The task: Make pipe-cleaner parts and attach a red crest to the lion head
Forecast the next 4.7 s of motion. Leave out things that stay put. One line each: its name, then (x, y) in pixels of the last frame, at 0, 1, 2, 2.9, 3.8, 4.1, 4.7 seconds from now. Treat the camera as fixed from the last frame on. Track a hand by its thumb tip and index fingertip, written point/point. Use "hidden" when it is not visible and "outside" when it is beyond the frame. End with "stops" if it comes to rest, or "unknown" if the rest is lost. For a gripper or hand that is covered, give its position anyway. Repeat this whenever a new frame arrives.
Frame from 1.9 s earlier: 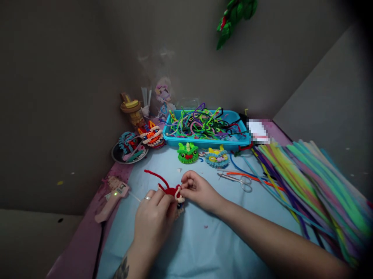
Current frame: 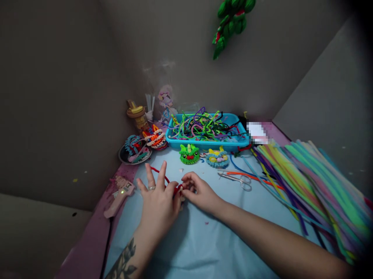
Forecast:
red, orange and cream pipe-cleaner lion head: (179, 195) (181, 195) (179, 197) (178, 197) (169, 201) (166, 203) (169, 197)
right hand: (184, 192)/(182, 182) (183, 193)/(182, 183) (194, 181)/(194, 174) (184, 190)/(185, 185) (183, 190)/(185, 182) (183, 191)/(185, 182) (186, 189)/(187, 179)

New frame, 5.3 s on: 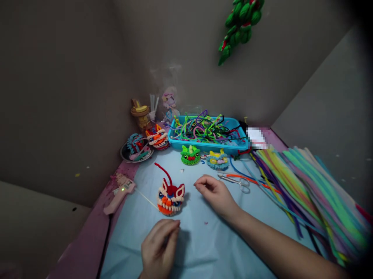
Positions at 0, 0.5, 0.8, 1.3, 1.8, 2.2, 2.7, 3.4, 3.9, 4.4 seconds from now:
left hand: (176, 229)/(180, 225) (201, 211)/(196, 217) (202, 212)/(197, 215) (197, 208)/(195, 211) (188, 207)/(185, 202) (192, 206)/(191, 205) (190, 206)/(192, 205) (200, 222)/(205, 214) (152, 186)/(153, 190) (171, 173)/(175, 175)
right hand: (197, 184)/(196, 187) (207, 213)/(200, 211) (206, 215)/(205, 219) (217, 214)/(217, 221) (202, 208)/(196, 199) (203, 206)/(203, 213) (202, 207)/(202, 211) (205, 212)/(200, 214) (209, 184)/(211, 189) (202, 182)/(196, 181)

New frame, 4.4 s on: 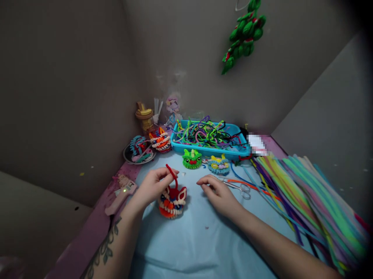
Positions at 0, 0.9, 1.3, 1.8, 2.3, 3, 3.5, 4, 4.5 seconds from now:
left hand: (175, 176)/(178, 178) (179, 190)/(180, 185) (182, 192)/(182, 183) (183, 193)/(184, 188) (184, 195)/(184, 191) (183, 197)/(182, 176) (166, 182)/(158, 160) (153, 185)/(146, 169) (152, 195)/(150, 185)
right hand: (204, 186)/(198, 185) (187, 195)/(186, 196) (190, 195)/(187, 198) (191, 197)/(189, 200) (194, 198)/(191, 201) (196, 198)/(191, 193) (209, 183)/(205, 183) (192, 198)/(191, 201) (226, 175)/(225, 169)

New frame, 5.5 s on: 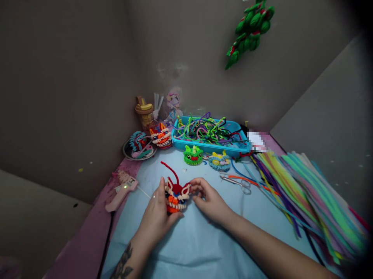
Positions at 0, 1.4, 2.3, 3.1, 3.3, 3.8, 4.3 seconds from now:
red, orange and cream pipe-cleaner lion head: (177, 198) (190, 144) (175, 125) (191, 130) stops
left hand: (179, 213)/(161, 179) (150, 159)/(165, 148) (155, 121)/(168, 110) (177, 122)/(185, 114) (177, 122)/(185, 114) (178, 122)/(188, 116) (177, 122)/(191, 114)
right hand: (195, 199)/(190, 186) (185, 121)/(190, 127) (218, 85)/(216, 83) (210, 127)/(207, 120) (209, 129)/(208, 122) (208, 130)/(208, 122) (205, 131)/(204, 122)

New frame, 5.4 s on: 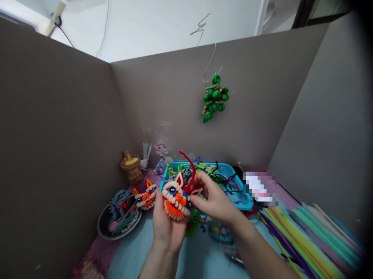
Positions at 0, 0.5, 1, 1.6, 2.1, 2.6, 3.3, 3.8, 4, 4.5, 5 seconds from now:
red, orange and cream pipe-cleaner lion head: (177, 199) (177, 199) (173, 198) (173, 200) (170, 199) (169, 198) (174, 201) stops
left hand: (163, 188)/(177, 178) (163, 189)/(175, 179) (157, 190)/(168, 180) (157, 192)/(168, 182) (152, 193)/(164, 181) (152, 193)/(162, 183) (155, 191)/(171, 181) (157, 190)/(171, 181) (158, 190)/(171, 178) stops
right hand: (192, 198)/(191, 188) (190, 198)/(188, 187) (195, 184)/(193, 181) (189, 189)/(191, 196) (188, 188)/(191, 196) (192, 183)/(197, 192) (194, 208)/(191, 199) (194, 205)/(191, 198) (189, 199)/(190, 198) (188, 193)/(189, 197) (187, 193)/(187, 193)

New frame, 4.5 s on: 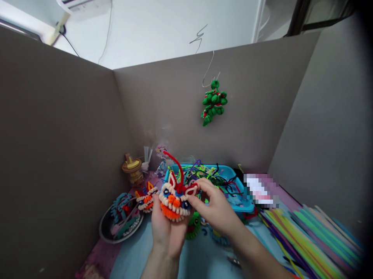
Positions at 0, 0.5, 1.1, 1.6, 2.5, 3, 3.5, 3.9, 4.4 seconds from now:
red, orange and cream pipe-cleaner lion head: (175, 201) (176, 201) (175, 201) (172, 200) (167, 218) (168, 224) (167, 220) (171, 201) (172, 199)
left hand: (160, 193)/(174, 182) (161, 192)/(175, 181) (159, 194)/(171, 182) (152, 193)/(166, 181) (143, 202)/(159, 192) unknown
right hand: (189, 195)/(190, 198) (187, 194)/(188, 195) (186, 197)/(188, 195) (192, 189)/(190, 186) (200, 231)/(192, 228) (204, 248)/(190, 254) (203, 239)/(188, 245) (189, 197)/(186, 180) (190, 191)/(189, 191)

